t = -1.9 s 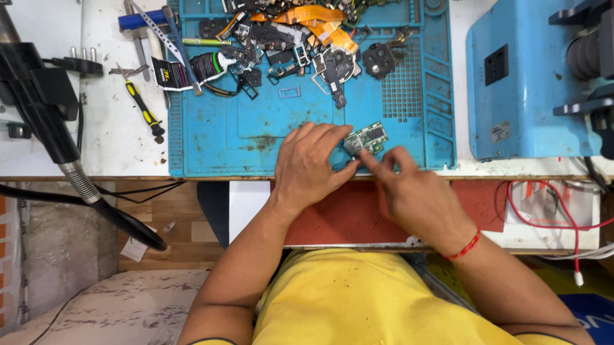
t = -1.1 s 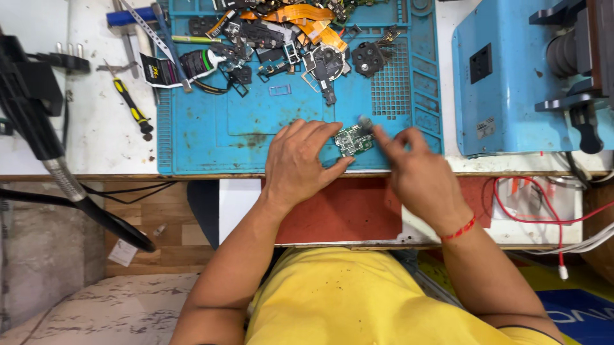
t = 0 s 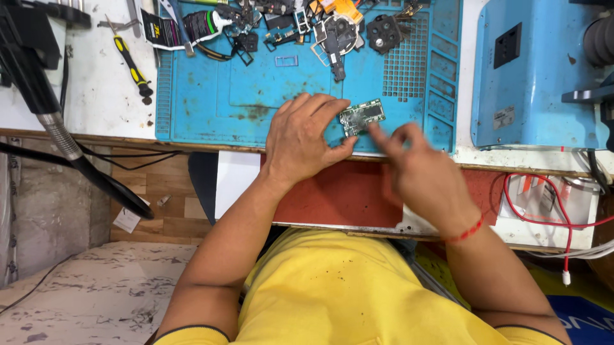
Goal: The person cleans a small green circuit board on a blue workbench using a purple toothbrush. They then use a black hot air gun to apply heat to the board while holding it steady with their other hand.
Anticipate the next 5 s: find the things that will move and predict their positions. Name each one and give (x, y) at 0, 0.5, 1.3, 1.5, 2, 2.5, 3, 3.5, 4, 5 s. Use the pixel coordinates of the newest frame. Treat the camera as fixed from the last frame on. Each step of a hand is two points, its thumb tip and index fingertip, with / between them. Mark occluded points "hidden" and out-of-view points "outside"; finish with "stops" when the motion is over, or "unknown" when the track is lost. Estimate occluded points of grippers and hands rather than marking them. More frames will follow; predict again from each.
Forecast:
purple toothbrush: (367, 125) (377, 117) (375, 111) (383, 102) (381, 110) (378, 113) (384, 109) (369, 124) (366, 123) (378, 110)
left hand: (352, 140)/(345, 105) (350, 141)/(345, 105) (351, 140)/(346, 103) (353, 141)/(347, 103) (352, 140)/(345, 102) (351, 141)/(346, 104) (352, 141)/(348, 106) (363, 157)/(363, 126) (395, 248)/(400, 213) (353, 145)/(345, 112)
right hand: (396, 164)/(373, 128) (398, 157)/(380, 122) (403, 145)/(378, 112) (402, 142)/(383, 108) (406, 146)/(385, 112) (403, 151)/(383, 118) (403, 153)/(387, 114) (395, 161)/(372, 124) (384, 154)/(368, 127) (398, 144)/(379, 111)

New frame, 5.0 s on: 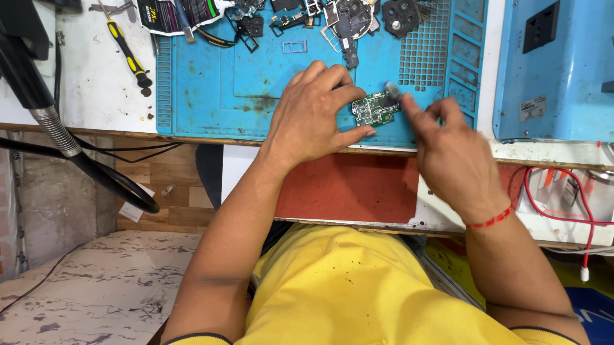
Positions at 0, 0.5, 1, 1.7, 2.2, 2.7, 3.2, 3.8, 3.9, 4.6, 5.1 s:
purple toothbrush: (399, 97) (386, 112) (380, 122) (381, 117) (373, 119) (382, 110) (402, 90) (397, 107) (398, 107) (385, 109) (387, 93)
right hand: (421, 134)/(401, 97) (423, 151)/(393, 114) (409, 155)/(387, 122) (412, 158)/(390, 119) (405, 148)/(380, 113) (412, 157)/(389, 109) (427, 130)/(406, 93) (428, 143)/(403, 110) (431, 150)/(406, 111) (414, 157)/(393, 113) (420, 143)/(398, 105)

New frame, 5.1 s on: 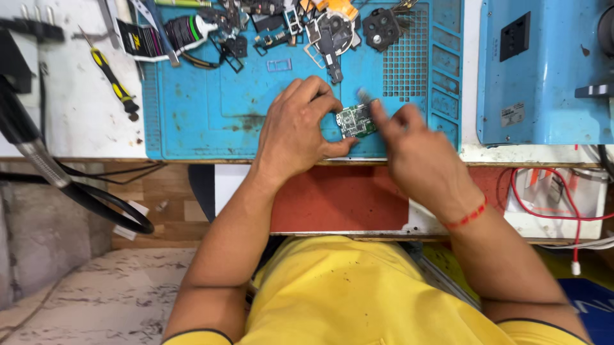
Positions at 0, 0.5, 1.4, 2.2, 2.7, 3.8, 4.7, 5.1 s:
purple toothbrush: (370, 102) (368, 120) (366, 110) (385, 141) (371, 134) (379, 119) (385, 116) (388, 116)
left hand: (351, 144)/(339, 114) (353, 138)/(344, 101) (350, 143)/(346, 94) (355, 151)/(352, 112) (349, 145)/(338, 113) (352, 138)/(339, 105) (354, 143)/(338, 114) (352, 140)/(336, 112)
right hand: (405, 147)/(382, 112) (400, 162)/(376, 121) (391, 164)/(371, 113) (411, 184)/(400, 150) (399, 181)/(380, 150) (404, 162)/(394, 132) (408, 158)/(396, 130) (415, 161)/(400, 130)

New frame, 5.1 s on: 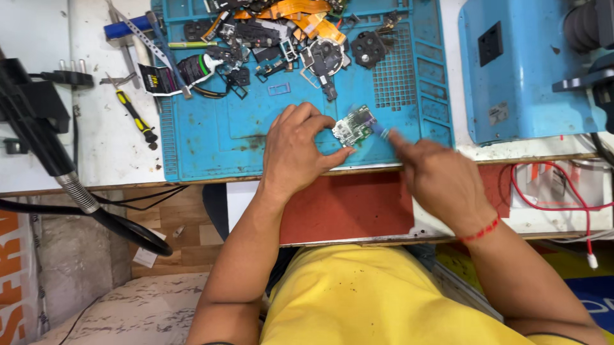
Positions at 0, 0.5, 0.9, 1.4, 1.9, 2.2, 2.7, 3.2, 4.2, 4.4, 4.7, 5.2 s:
purple toothbrush: (379, 129) (363, 158) (352, 150) (360, 155) (380, 128) (373, 137) (363, 157) (368, 150) (381, 128) (378, 129) (362, 157) (364, 154)
right hand: (407, 169)/(391, 141) (394, 181)/(373, 154) (397, 184)/(375, 157) (396, 184)/(383, 155) (404, 165)/(390, 140) (406, 177)/(390, 146) (398, 183)/(383, 157) (403, 176)/(387, 155) (406, 161)/(393, 142) (404, 163)/(392, 143) (394, 178)/(379, 155) (397, 184)/(380, 157)

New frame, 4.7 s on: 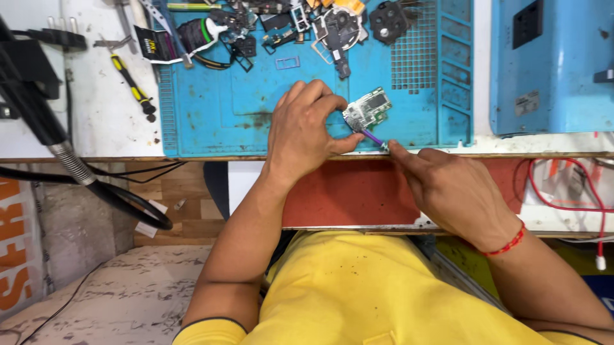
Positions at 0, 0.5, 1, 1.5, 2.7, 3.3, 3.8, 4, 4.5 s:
small green circuit board: (367, 109) (367, 106) (363, 104) (368, 126) (367, 124) stops
purple toothbrush: (372, 137) (375, 134) (375, 120) (389, 117) (399, 125) (390, 129) (394, 115) (387, 127) (402, 115)
left hand: (358, 133)/(342, 104) (360, 136)/(340, 101) (363, 134)/(342, 96) (359, 144)/(350, 111) (364, 152)/(346, 117) (364, 150)/(343, 117) stops
right hand: (405, 161)/(392, 136) (408, 169)/(392, 139) (409, 162)/(399, 132) (407, 157)/(390, 121) (414, 166)/(408, 136) (405, 167)/(401, 138) (412, 154)/(398, 125) (404, 162)/(395, 135) (424, 154)/(406, 124)

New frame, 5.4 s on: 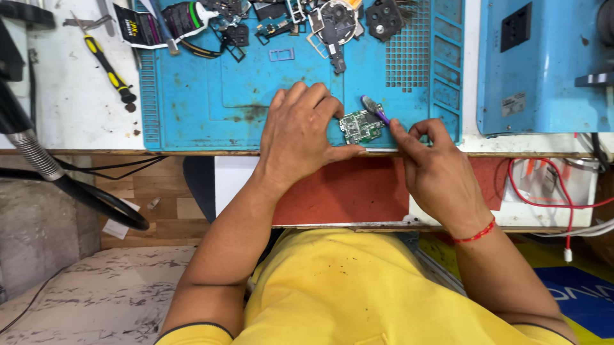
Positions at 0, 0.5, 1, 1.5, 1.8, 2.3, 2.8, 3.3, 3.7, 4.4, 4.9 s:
purple toothbrush: (384, 118) (377, 132) (363, 149) (380, 134) (382, 119) (361, 124) (367, 155) stops
left hand: (358, 154)/(335, 119) (359, 154)/(336, 119) (358, 156)/(335, 120) (358, 156)/(336, 121) (360, 156)/(336, 122) (363, 155)/(342, 106) (358, 156)/(337, 102) (362, 154)/(346, 115) (357, 155)/(340, 122) (354, 155)/(339, 125) (357, 154)/(342, 121)
right hand: (402, 156)/(389, 127) (397, 164)/(383, 138) (392, 174)/(370, 146) (403, 162)/(389, 140) (404, 165)/(389, 137) (388, 166)/(371, 135) (391, 180)/(368, 146) (399, 186)/(382, 155) (399, 183)/(386, 155) (409, 199)/(382, 159) (402, 183)/(379, 149)

